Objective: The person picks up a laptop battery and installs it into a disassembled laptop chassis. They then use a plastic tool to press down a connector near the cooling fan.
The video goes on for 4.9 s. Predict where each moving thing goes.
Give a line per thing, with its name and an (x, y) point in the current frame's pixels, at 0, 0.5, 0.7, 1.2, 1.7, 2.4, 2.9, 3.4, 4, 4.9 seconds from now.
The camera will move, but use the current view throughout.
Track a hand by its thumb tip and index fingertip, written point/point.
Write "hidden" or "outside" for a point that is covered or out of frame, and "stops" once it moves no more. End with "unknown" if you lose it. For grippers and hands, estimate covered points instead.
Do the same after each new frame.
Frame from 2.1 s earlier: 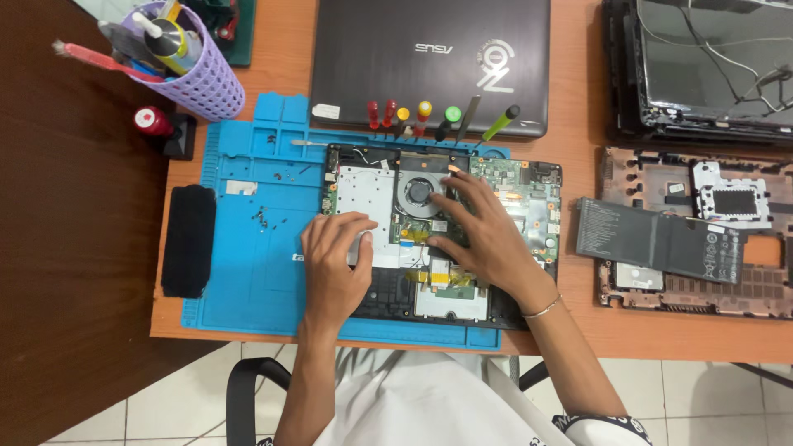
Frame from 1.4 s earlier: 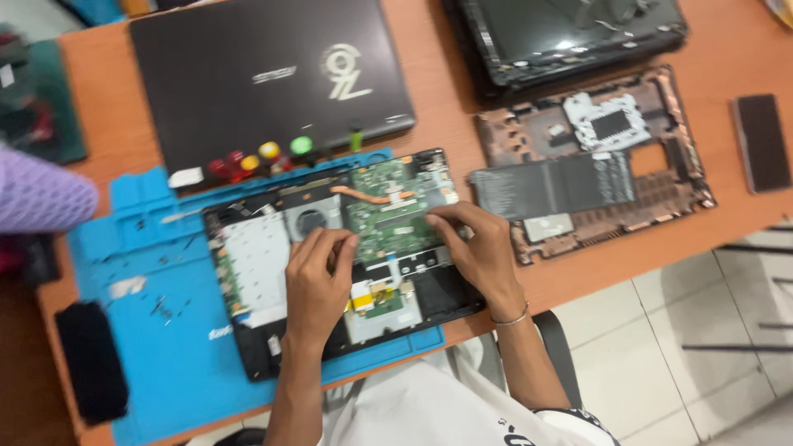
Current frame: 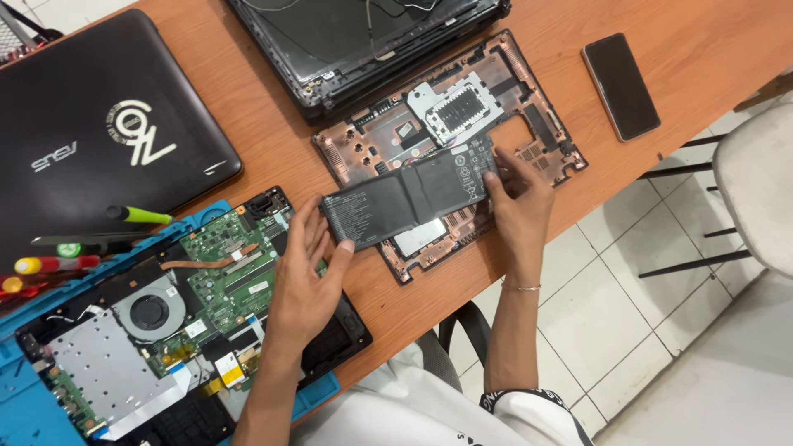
black laptop battery: (410, 196) (420, 203) (425, 213) (370, 250) (347, 264) (347, 262) (347, 265) (346, 268) (340, 269) (339, 253)
left hand: (347, 242)/(316, 196) (332, 223)/(317, 183) (336, 226)/(320, 186) (290, 266)/(279, 239) (281, 284)/(266, 257) (279, 289)/(264, 261) (280, 291)/(265, 264) (288, 292)/(273, 263) (303, 281)/(278, 253) (403, 249)/(401, 224)
right hand: (487, 174)/(498, 149) (511, 205)/(522, 180) (520, 217)/(533, 194) (479, 249)/(494, 218) (456, 262)/(463, 223) (456, 262)/(464, 226) (456, 261)/(462, 225) (456, 264)/(458, 226) (451, 261)/(452, 225) (423, 236)/(423, 220)

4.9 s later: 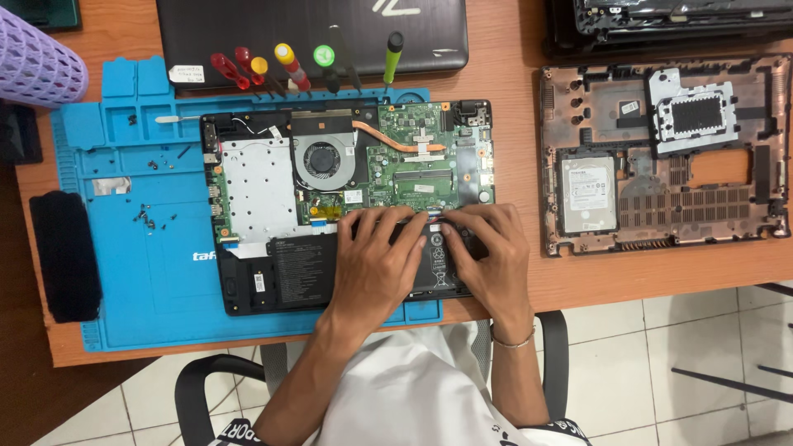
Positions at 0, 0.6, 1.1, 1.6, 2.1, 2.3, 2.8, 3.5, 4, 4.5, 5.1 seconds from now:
left hand: (424, 241)/(425, 214) (423, 244)/(427, 217) (424, 244)/(428, 214) (427, 245)/(429, 213) (430, 245)/(430, 209) (431, 249)/(432, 209) (430, 251)/(429, 214) (439, 256)/(431, 205) (438, 255)/(432, 208) (433, 259)/(427, 211) (283, 270)/(271, 243)
right hand: (446, 228)/(450, 211) (448, 229)/(449, 212) (449, 231)/(446, 213) (448, 232)/(445, 210) (448, 232)/(446, 213) (449, 232)/(444, 212) (448, 230)/(444, 210) (449, 232)/(444, 205) (451, 233)/(445, 208) (452, 230)/(445, 208) (411, 286)/(420, 234)

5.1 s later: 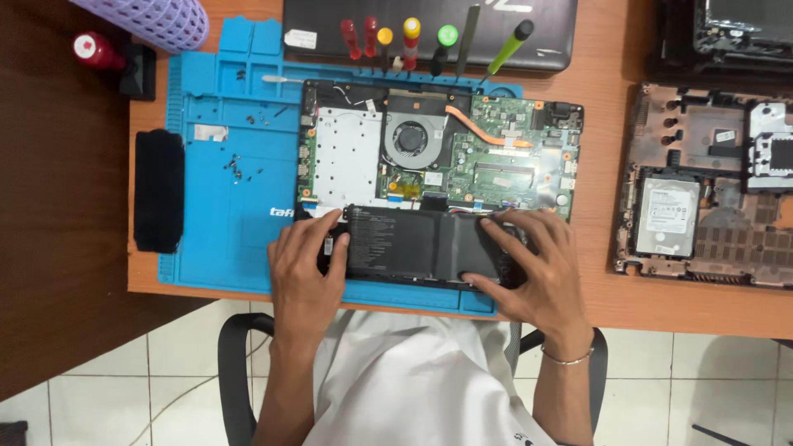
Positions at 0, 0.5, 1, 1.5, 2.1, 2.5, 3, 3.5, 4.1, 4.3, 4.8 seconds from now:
black laptop battery: (444, 247) (441, 248) (446, 250) (446, 248) (439, 247) (439, 245) (452, 240) (454, 242) (459, 241) (457, 241) (451, 244)
left hand: (344, 239)/(337, 211) (354, 235)/(347, 204) (371, 237)/(362, 205) (373, 231)/(364, 201) (364, 238)/(339, 195) (362, 241)/(341, 196) (351, 240)/(337, 205) (348, 233)/(334, 207) (350, 232)/(335, 211) (352, 232)/(334, 210) (358, 257)/(354, 211)
right hand: (466, 276)/(486, 225) (466, 282)/(487, 226) (468, 281)/(490, 224) (474, 276)/(500, 223) (517, 264)/(541, 222) (518, 264)/(548, 217) (530, 266)/(556, 226) (535, 266)/(553, 228) (537, 264)/(549, 234) (537, 262)/(545, 237) (541, 259)/(547, 226)

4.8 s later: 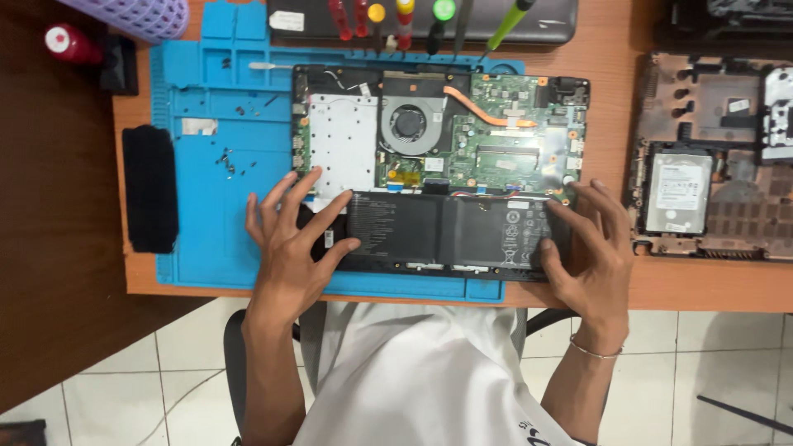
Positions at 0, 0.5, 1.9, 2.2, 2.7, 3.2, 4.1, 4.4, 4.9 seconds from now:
black laptop battery: (449, 232) (445, 230) (491, 260) stops
silver metal shield with black center: (779, 119) (779, 119) (779, 119) (779, 119) (779, 119) (763, 137) (787, 150) outside outside
left hand: (357, 247)/(350, 200) (355, 253)/(352, 199) (487, 190)/(485, 190) (555, 194)/(538, 202) (605, 189)/(606, 181) (633, 194)/(649, 158) (614, 185)/(628, 149) stops
right hand: (546, 242)/(552, 208) (529, 244)/(549, 204) (654, 229)/(661, 220) (690, 226)/(688, 226) (732, 219)/(747, 205) (711, 183)/outside (697, 182)/outside (681, 223)/outside (656, 242)/(783, 217)

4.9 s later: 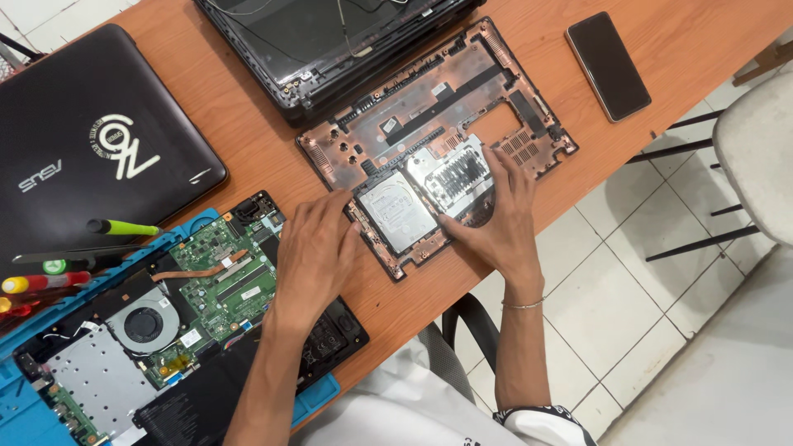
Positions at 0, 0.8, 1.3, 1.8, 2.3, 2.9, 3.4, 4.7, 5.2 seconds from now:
silver metal shield with black center: (455, 177) (369, 233) stops
copper-lined laptop bottom cover: (436, 146) (435, 153) (434, 148) (434, 162) (342, 208) stops
pink toothbrush: hidden hidden hidden hidden hidden outside outside (133, 287) outside
left hand: (355, 226)/(345, 192) (356, 222)/(321, 181) (357, 227)/(321, 190) (361, 244)/(333, 205) (346, 244)/(317, 203) (275, 270)/(281, 272) (229, 278)/(240, 286) (160, 269)/(147, 267) outside
right hand: (440, 223)/(486, 150) (544, 108)/(557, 87) (561, 95)/(561, 83) (557, 120)/(562, 97) (513, 146)/(528, 116) (414, 210)/(412, 186) (364, 231)/(361, 230) (265, 294)/(258, 246) (218, 303)/(196, 293)

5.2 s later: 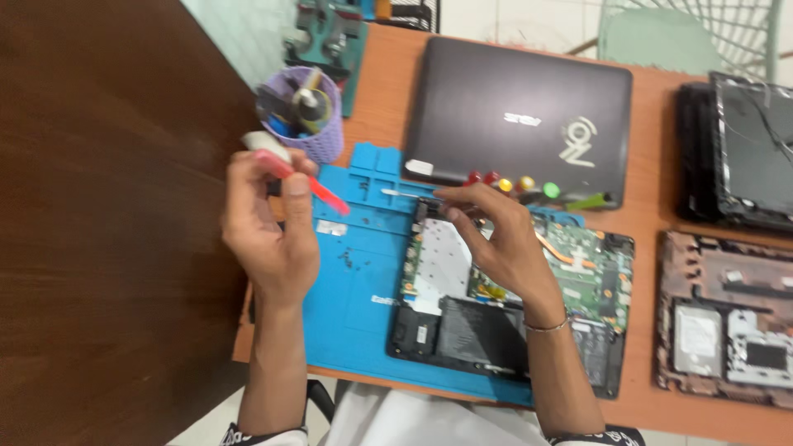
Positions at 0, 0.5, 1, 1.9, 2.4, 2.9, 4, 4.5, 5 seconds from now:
pink toothbrush: (301, 181) (313, 226) (317, 213) (319, 207) (328, 206) (319, 211) (317, 214) (317, 218) (325, 209)
left hand: (304, 170)/(300, 169) (351, 209)/(349, 198) (350, 201)/(353, 189) (345, 202)/(363, 185) (350, 204)/(370, 182) (345, 208)/(365, 181) (347, 203)/(364, 178) (342, 210)/(362, 190) (352, 202)/(370, 178)
right hand: (449, 214)/(440, 195) (415, 224)/(416, 183) (401, 221)/(397, 203) stops

